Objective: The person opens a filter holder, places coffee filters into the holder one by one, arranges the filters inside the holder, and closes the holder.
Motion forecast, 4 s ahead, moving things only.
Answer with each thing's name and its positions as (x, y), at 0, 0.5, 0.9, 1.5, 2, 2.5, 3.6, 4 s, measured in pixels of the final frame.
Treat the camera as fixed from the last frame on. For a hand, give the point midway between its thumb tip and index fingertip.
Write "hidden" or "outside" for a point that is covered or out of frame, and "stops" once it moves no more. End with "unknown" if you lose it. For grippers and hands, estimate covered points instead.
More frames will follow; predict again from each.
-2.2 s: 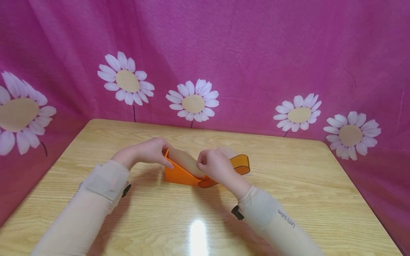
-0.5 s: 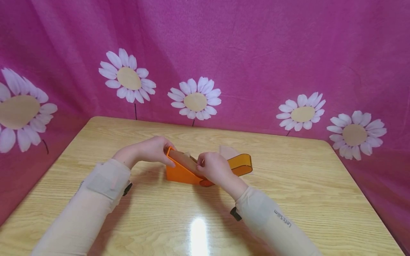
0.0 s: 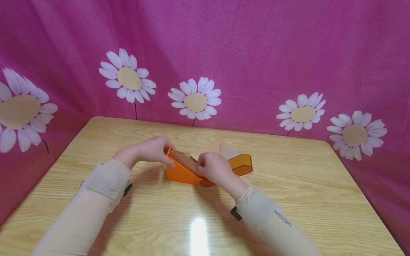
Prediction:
brown paper coffee filter: (228, 152) (228, 152) (228, 152) (228, 152) (231, 153) (232, 152) (249, 145) (253, 138)
right hand: (202, 166) (230, 137) (247, 142) (246, 158) (246, 159) (247, 158) (263, 146) (267, 137)

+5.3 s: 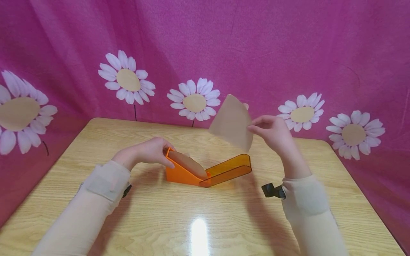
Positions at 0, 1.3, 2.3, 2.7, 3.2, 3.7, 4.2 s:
brown paper coffee filter: (233, 123) (193, 153) (188, 162) stops
right hand: (250, 127) (210, 152) (202, 163) (202, 165) (202, 166) (201, 167) (212, 159)

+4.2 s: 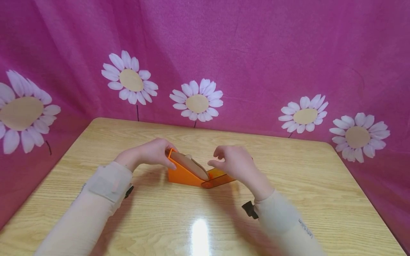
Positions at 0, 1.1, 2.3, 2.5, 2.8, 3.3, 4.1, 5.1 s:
right hand: (214, 160) (237, 161) (202, 155) (201, 158) (200, 160) (198, 164) stops

